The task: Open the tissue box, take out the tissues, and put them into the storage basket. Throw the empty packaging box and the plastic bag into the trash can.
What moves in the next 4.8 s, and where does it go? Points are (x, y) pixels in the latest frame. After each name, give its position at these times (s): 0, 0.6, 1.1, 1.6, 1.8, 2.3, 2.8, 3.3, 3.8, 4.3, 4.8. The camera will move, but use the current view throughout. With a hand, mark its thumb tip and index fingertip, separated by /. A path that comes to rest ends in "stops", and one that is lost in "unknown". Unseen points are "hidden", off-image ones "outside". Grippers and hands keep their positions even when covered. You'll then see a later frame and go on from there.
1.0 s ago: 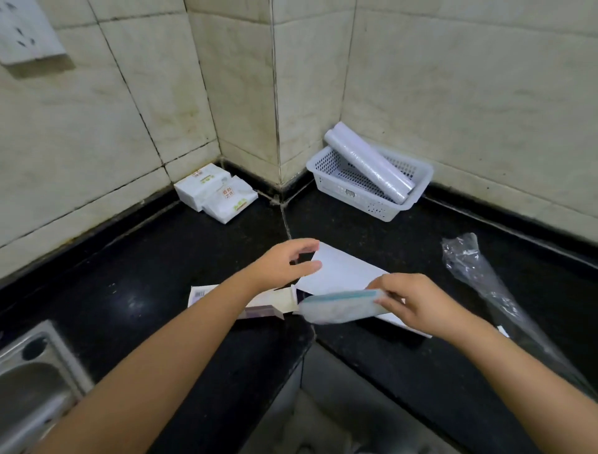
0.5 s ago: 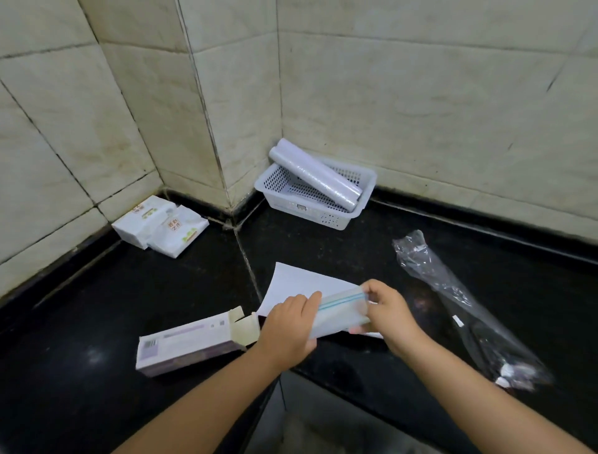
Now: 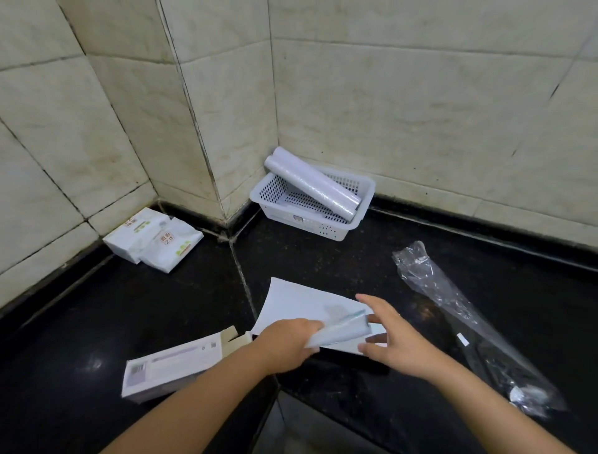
small white and lilac cardboard box: (182, 364) (182, 364) (182, 364) (182, 364) (182, 364) (182, 364) (182, 364) (188, 359) (375, 298) (520, 329) hidden
folded translucent white tissue bundle: (340, 330) (349, 240) (363, 190) (326, 187) (301, 207) (299, 208) (299, 208) (299, 208) (299, 208) (299, 208) hidden
smaller folded white tissue bundle: hidden hidden (309, 220) (294, 210) (283, 205) (297, 217) hidden hidden hidden hidden hidden
white paper sheet with printed label side: (304, 309) (304, 309) (304, 309) (304, 309) (304, 309) (304, 309) (304, 309) (318, 317) (444, 321) (562, 369) hidden
clear plastic bag: (470, 326) (470, 326) (470, 326) (470, 326) (470, 326) (470, 326) (470, 326) (470, 326) (477, 321) (580, 398) hidden
left hand: (320, 341)/(324, 323) (333, 255)/(327, 243) (298, 209)/(304, 206) (281, 196)/(284, 198) (274, 192)/(280, 194) (289, 206)/(292, 205) (272, 265)/(278, 253) (221, 368)/(216, 322) (376, 319)/(370, 285) (491, 349)/(480, 311) unknown
right hand: (356, 342)/(347, 300) (360, 243)/(360, 235) (374, 195)/(376, 195) (336, 189)/(338, 192) (305, 205)/(306, 211) (320, 215)/(319, 222) (330, 255)/(327, 251) (366, 348)/(370, 356) (477, 341)/(477, 349) outside unknown

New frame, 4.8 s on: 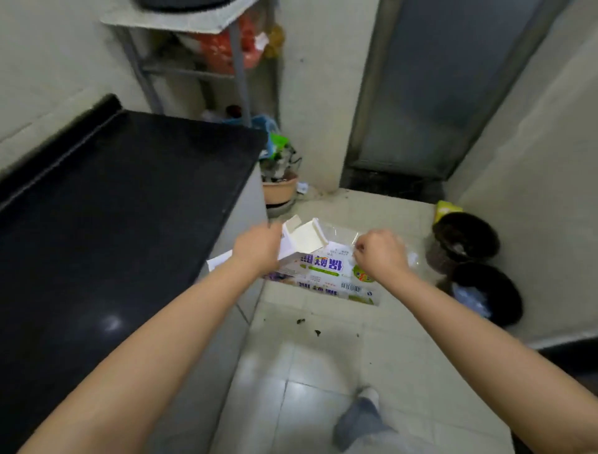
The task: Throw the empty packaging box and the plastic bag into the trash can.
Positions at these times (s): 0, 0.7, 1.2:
small white and lilac cardboard box: (276, 246) (508, 225) (519, 251)
white paper sheet with printed label side: (325, 271) (563, 276) (535, 288)
clear plastic bag: (360, 248) (568, 314) (530, 333)
left hand: (296, 258)/(277, 231) (510, 233)/(494, 219) (507, 254)/(507, 245)
right hand: (361, 247)/(356, 248) (588, 284)/(582, 291) (550, 293)/(545, 299)

